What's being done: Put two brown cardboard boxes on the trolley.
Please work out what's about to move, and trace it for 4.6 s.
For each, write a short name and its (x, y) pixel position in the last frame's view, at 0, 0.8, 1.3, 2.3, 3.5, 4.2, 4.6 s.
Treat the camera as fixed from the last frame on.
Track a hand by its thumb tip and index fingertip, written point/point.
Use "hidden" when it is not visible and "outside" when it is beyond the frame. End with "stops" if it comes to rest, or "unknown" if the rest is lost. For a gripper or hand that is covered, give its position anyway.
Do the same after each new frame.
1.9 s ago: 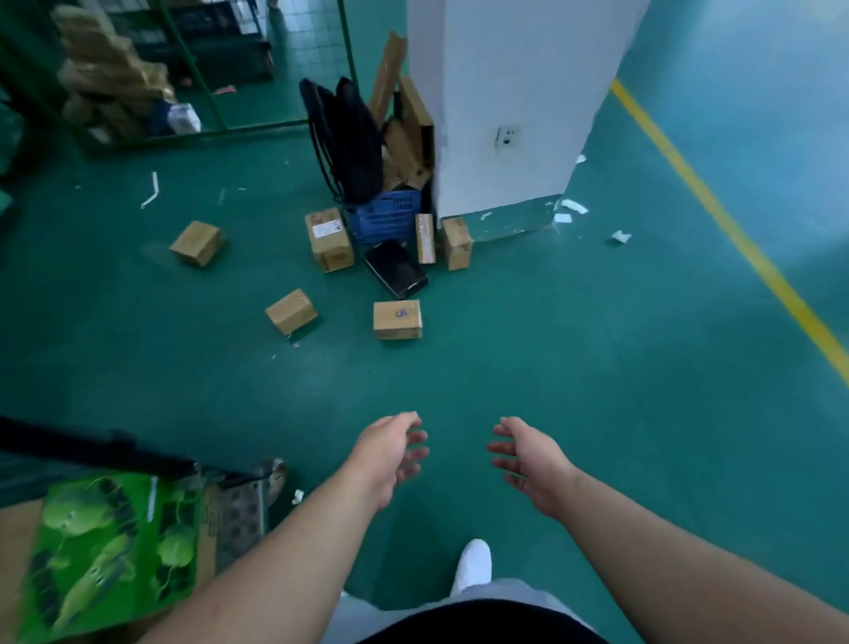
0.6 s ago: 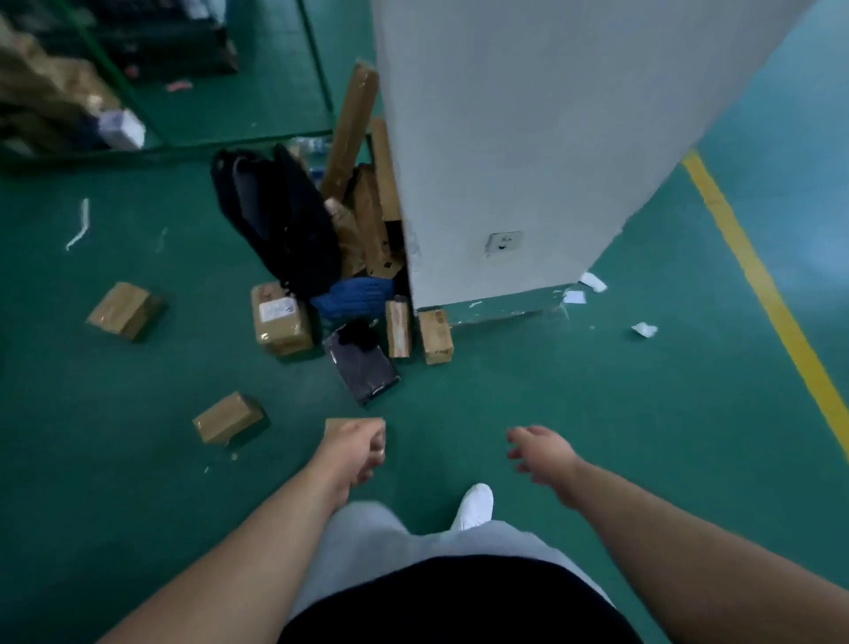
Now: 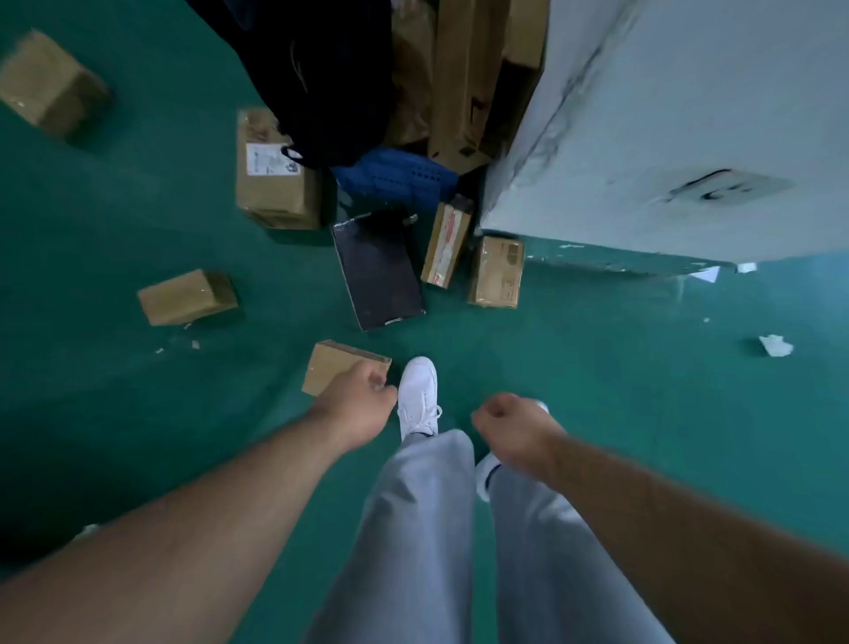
narrow flat brown cardboard box: (446, 244) (450, 245) (428, 307) outside hidden hidden hidden
taped brown cardboard box: (497, 272) (498, 266) (501, 300) hidden hidden hidden hidden
left hand: (391, 385)/(385, 388) (457, 251)/(453, 204) (430, 289)/(391, 284) unknown
right hand: (482, 415)/(482, 434) (469, 291)/(492, 277) (481, 312)/(521, 306) unknown

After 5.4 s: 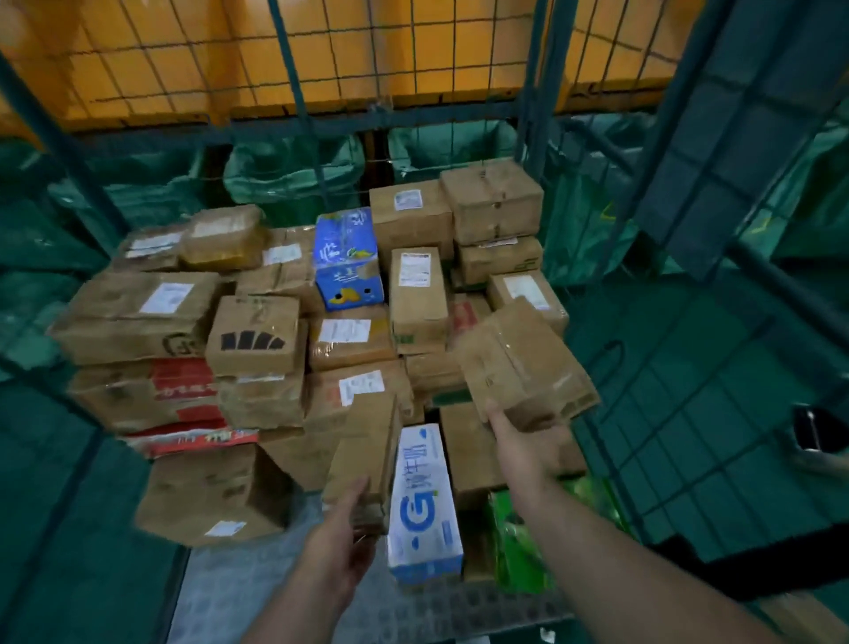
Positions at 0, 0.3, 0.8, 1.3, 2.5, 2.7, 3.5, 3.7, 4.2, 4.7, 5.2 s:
narrow flat brown cardboard box: (363, 454) (361, 379) (339, 348) (338, 341) (287, 337) (309, 333) (365, 340) (345, 355) (364, 391) (346, 376) (347, 374)
taped brown cardboard box: (525, 365) (507, 320) (460, 308) (476, 302) (465, 299) stops
long brown box with shipping label: (418, 299) (418, 299) (418, 299) (418, 299) (390, 294) (408, 293) (411, 298) (411, 298) (411, 298) (411, 298) (404, 287)
left hand: (368, 476)/(372, 494) (364, 402)/(368, 419) (356, 363)/(355, 386) (349, 362)/(345, 387) (274, 362)/(273, 374) (303, 358)/(301, 371) (375, 364)/(372, 384) (345, 387)/(340, 398) (319, 394)/(316, 409) (306, 387)/(304, 400) (341, 370)/(362, 397)
right hand: (490, 405)/(543, 422) (490, 344)/(523, 362) (446, 321)/(469, 347) (469, 307)/(465, 338) (377, 303)/(392, 326) (429, 308)/(451, 348) (417, 330)/(410, 343) (414, 337)/(417, 350) (401, 386)/(410, 395) (381, 360)/(390, 380) (400, 326)/(414, 349)

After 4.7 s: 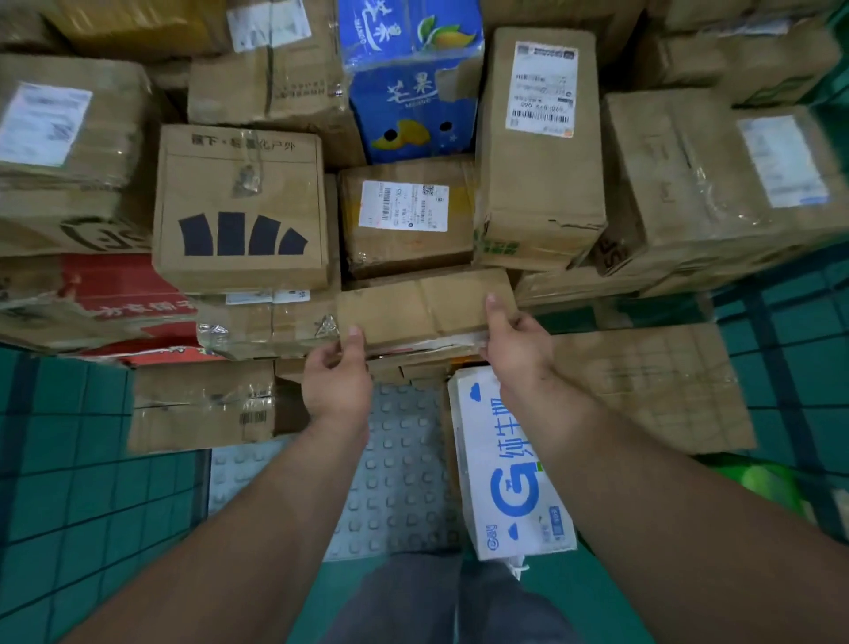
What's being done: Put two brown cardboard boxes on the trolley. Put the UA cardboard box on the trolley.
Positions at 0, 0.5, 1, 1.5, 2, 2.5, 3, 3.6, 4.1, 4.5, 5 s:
narrow flat brown cardboard box: (424, 313) (424, 310) (422, 290) (415, 292) stops
left hand: (352, 325)/(350, 343) (413, 299)/(443, 338) (409, 272)/(420, 338) (452, 314)/(450, 357) (613, 549)/(607, 569) outside outside outside outside outside outside
right hand: (488, 288)/(490, 312) (537, 226)/(542, 264) (524, 278)/(510, 290) (528, 325)/(509, 328) (640, 541)/(630, 548) outside outside outside outside outside outside

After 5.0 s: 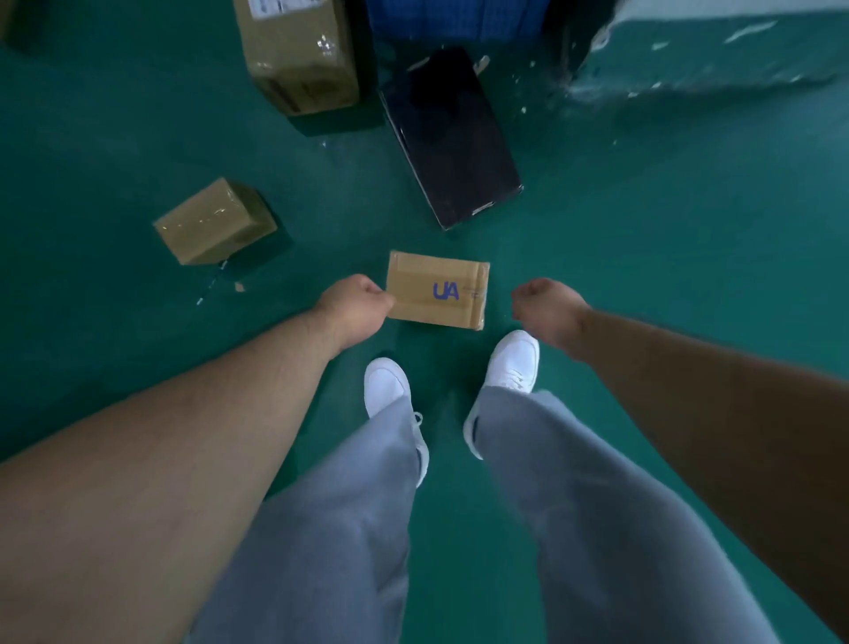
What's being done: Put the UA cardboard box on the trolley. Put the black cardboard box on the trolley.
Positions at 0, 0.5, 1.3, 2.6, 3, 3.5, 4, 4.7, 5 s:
UA cardboard box: (438, 289) (440, 294) outside outside outside outside hidden hidden hidden
left hand: (385, 301)/(384, 310) (402, 317)/(405, 306) unknown
right hand: (521, 305)/(513, 305) (476, 328)/(472, 319) unknown

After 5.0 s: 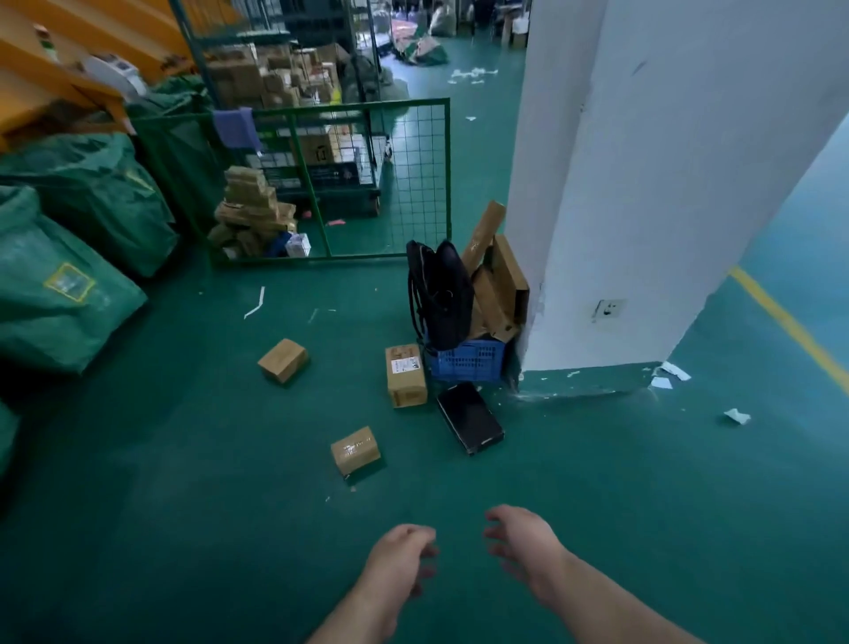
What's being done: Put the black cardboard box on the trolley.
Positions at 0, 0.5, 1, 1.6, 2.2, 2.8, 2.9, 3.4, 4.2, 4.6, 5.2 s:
black cardboard box with yellow bow print: (470, 417) (470, 417) (470, 417) (470, 417) (471, 419) (450, 417) (437, 399) (362, 378) outside outside outside
left hand: (429, 537)/(436, 541) (423, 416)/(425, 422) (402, 356)/(405, 360) (436, 364)/(437, 367) (449, 398)/(443, 387) (394, 357)/(403, 384) (394, 347)/(397, 367) (322, 389)/(311, 400) outside unknown
right hand: (493, 516)/(487, 520) (491, 423)/(487, 428) (458, 372)/(456, 382) (483, 393)/(480, 399) (480, 438)/(482, 442) (489, 393)/(482, 404) (476, 375)/(475, 382) (397, 316)/(401, 331) outside outside unknown

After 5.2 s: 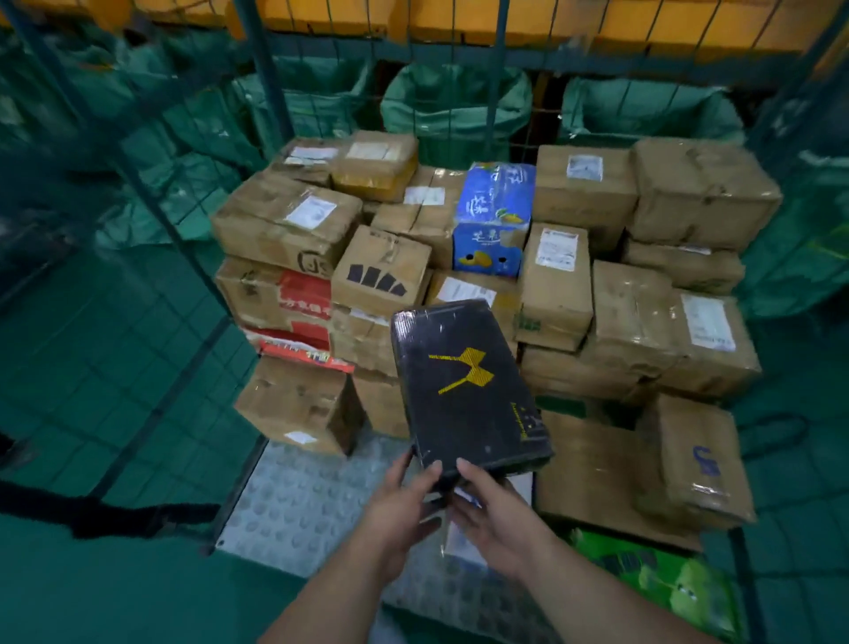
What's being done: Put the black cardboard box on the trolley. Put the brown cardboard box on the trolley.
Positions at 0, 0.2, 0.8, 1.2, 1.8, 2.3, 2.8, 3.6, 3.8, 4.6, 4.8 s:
black cardboard box with yellow bow print: (467, 388) (466, 361) (482, 323) (470, 332) (470, 332) hidden hidden hidden hidden hidden hidden
left hand: (442, 463)/(429, 448) (413, 410)/(413, 401) (390, 353)/(397, 350) (385, 392)/(389, 404) outside outside unknown
right hand: (455, 469)/(455, 456) (421, 414)/(427, 415) (439, 322)/(430, 340) (447, 370)/(425, 382) outside outside unknown

